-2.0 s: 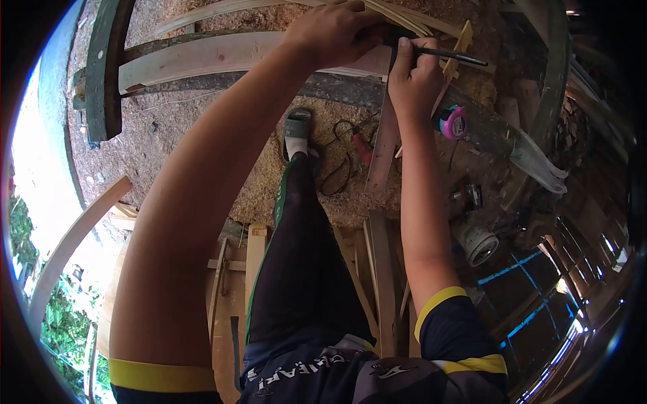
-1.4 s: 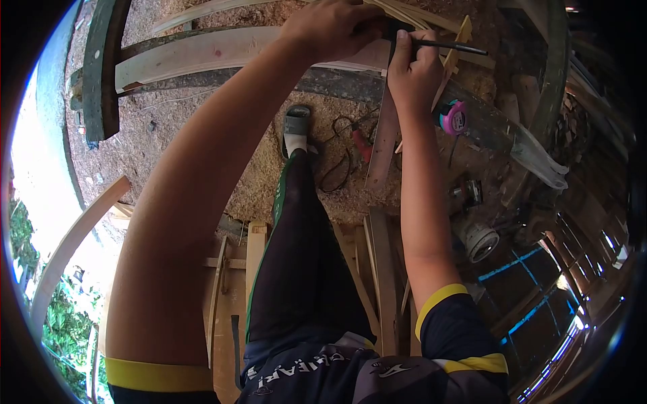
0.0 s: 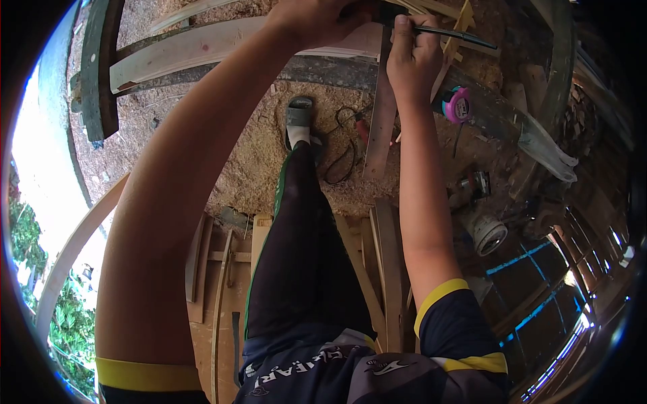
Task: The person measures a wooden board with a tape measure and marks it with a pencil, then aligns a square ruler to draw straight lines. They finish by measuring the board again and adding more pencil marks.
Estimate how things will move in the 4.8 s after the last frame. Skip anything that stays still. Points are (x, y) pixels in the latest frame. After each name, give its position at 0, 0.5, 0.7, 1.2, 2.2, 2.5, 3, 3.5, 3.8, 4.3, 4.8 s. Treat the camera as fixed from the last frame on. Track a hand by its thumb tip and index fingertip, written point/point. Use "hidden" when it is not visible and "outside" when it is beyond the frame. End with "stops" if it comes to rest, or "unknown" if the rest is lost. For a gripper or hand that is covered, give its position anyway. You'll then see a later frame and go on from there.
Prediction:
black pencil: (452, 33) (446, 32) (444, 30) (442, 27) (442, 38) (442, 41) (441, 43) (443, 46) (459, 23) hidden hidden
right hand: (397, 16)/(401, 26) (392, 16)/(398, 26) (390, 15)/(397, 26) (387, 15)/(395, 25) (392, 30)/(401, 46) (390, 32)/(402, 50) (389, 37)/(403, 56) (399, 33)/(404, 50) (400, 12)/(409, 24) (389, 10)/(402, 19) (389, 11)/(401, 19)

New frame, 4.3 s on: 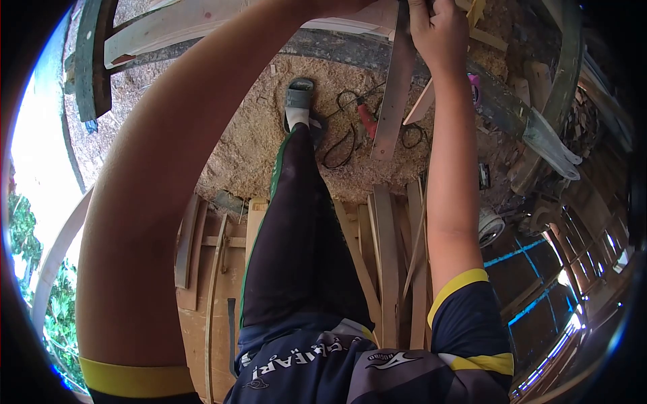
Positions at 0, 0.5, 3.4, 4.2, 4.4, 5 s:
black pencil: hidden hidden hidden (395, 110) (425, 100) (454, 96)
metal try square with red and black handle: (403, 16) (402, 16) (404, 32) (417, 19) (452, 21) (479, 38)
thick notched wooden board: (222, 11) (222, 11) (222, 11) (222, 11) outside outside
right hand: outside outside (399, 15)/(414, 21) (389, 66)/(413, 66) (419, 61)/(440, 62) (453, 68)/(471, 70)

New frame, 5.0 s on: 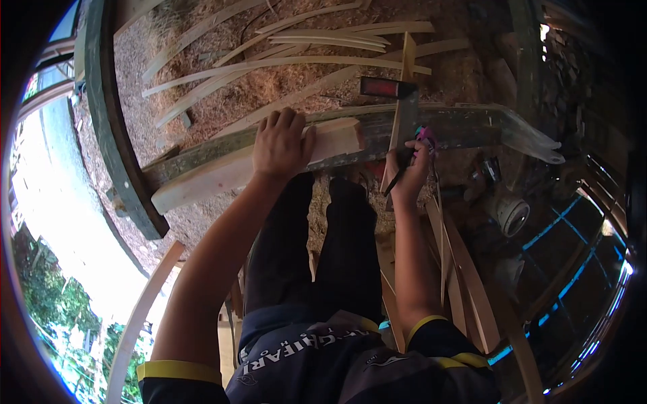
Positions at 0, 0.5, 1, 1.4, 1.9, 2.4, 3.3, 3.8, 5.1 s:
black pencil: (398, 174) (452, 162) (449, 157) (447, 156) (467, 173) (465, 162) (361, 162) (354, 162) (358, 153)
metal try square with red and black handle: (407, 109) (463, 114) (458, 118) (458, 119) (480, 136) (472, 137) stops
thick notched wooden board: (253, 164) (273, 156) (270, 155) (265, 160) (268, 157) (265, 155) (266, 177) (264, 180) (264, 164)
left hand: (312, 128)/(303, 125) (309, 126)/(303, 127) (305, 123)/(300, 126) (302, 124)/(295, 128) (304, 125)/(296, 129) (306, 124)/(299, 128) (290, 182)/(292, 158) (272, 195)/(258, 150) (262, 186)/(260, 134)
right hand: (394, 148)/(407, 144) (450, 138)/(460, 136) (452, 138)/(460, 138) (452, 140)/(459, 142) (472, 156)/(474, 157) (469, 151)/(470, 151) (339, 180)/(346, 138) (339, 186)/(336, 141) (337, 173)/(349, 134)

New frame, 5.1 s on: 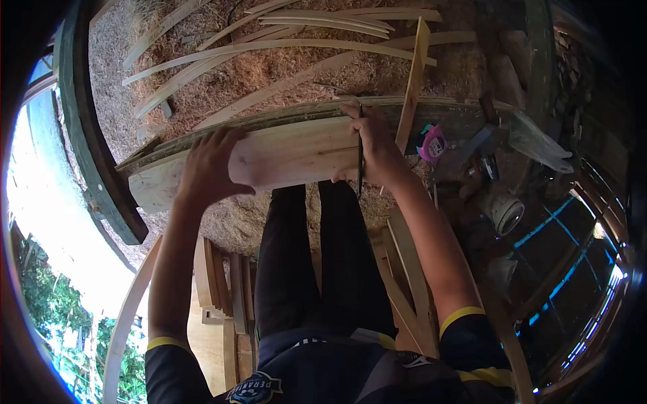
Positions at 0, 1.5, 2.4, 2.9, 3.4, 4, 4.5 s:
black pencil: (361, 154) (359, 170) (422, 191) (447, 182) (437, 364) outside outside
thick notched wooden board: (248, 162) (235, 162) (245, 161) (205, 176) stops
pink and teal tape measure: (432, 143) (432, 143) (432, 143) (442, 149) (423, 337) outside outside
left hand: (245, 191)/(242, 129) (229, 164)/(222, 145) (277, 170)/(272, 130) (386, 182)/(382, 166) (422, 389)/(411, 388) outside outside
right hand: (334, 177)/(351, 131) (328, 169)/(351, 154) (399, 160)/(417, 148) (430, 166)/(462, 157) (400, 373)/(456, 363) outside outside

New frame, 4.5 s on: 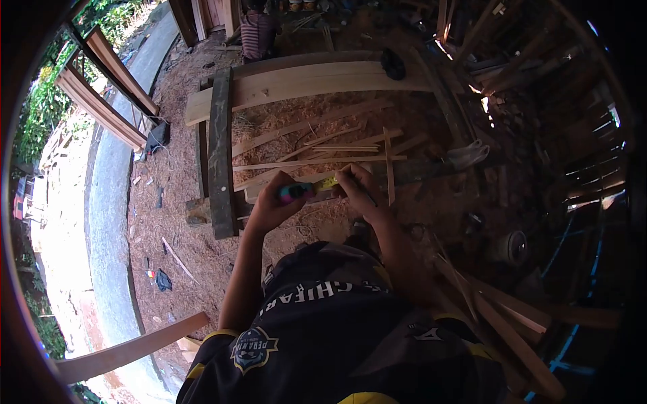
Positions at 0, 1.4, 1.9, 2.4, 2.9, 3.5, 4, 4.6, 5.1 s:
black pencil: (362, 189) (387, 196) (414, 168) (416, 158) (407, 151) (415, 159) (404, 165) (410, 168) (398, 166)
pink and teal tape measure: (293, 193) (322, 195) (360, 177) (367, 169) (354, 159) (334, 168) (331, 174) (345, 182) (346, 176)
left hand: (305, 200)/(296, 186) (336, 196)/(333, 192) (379, 172)/(372, 176) (386, 162)/(378, 169) (369, 162)/(362, 159) (345, 164)/(343, 166) (345, 165)/(340, 170) (360, 176)/(355, 178) (355, 170)/(351, 157)
right hand: (337, 174)/(336, 180) (369, 183)/(368, 190) (399, 158)/(397, 166) (405, 150)/(403, 158) (394, 140)/(393, 148) (399, 144)/(396, 153) (392, 154)/(389, 162) (397, 159)/(398, 162) (388, 156)/(390, 157)

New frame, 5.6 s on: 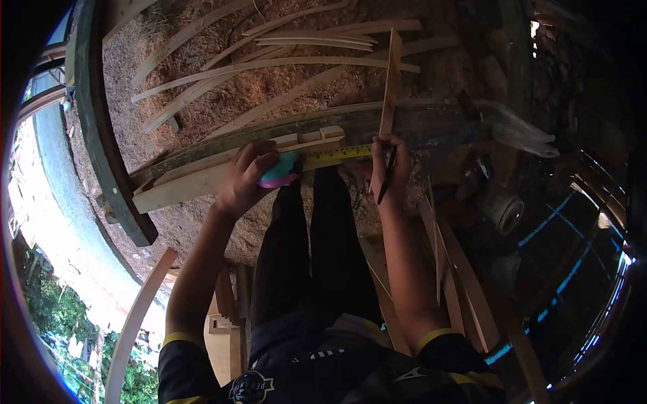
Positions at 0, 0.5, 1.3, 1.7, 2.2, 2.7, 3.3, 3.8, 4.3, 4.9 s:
black pencil: (386, 176) (374, 172) (353, 175) (353, 173) (352, 173) (352, 173) (355, 174) (369, 170) (356, 168) (361, 162)
right hand: (374, 143)/(376, 139) (359, 144)/(369, 138) (340, 149)/(347, 140) (341, 148)/(347, 139) (341, 149)/(346, 139) (340, 149)/(346, 140) (341, 148)/(348, 137) (359, 145)/(359, 127) (323, 154)/(321, 147) (320, 156)/(324, 153)

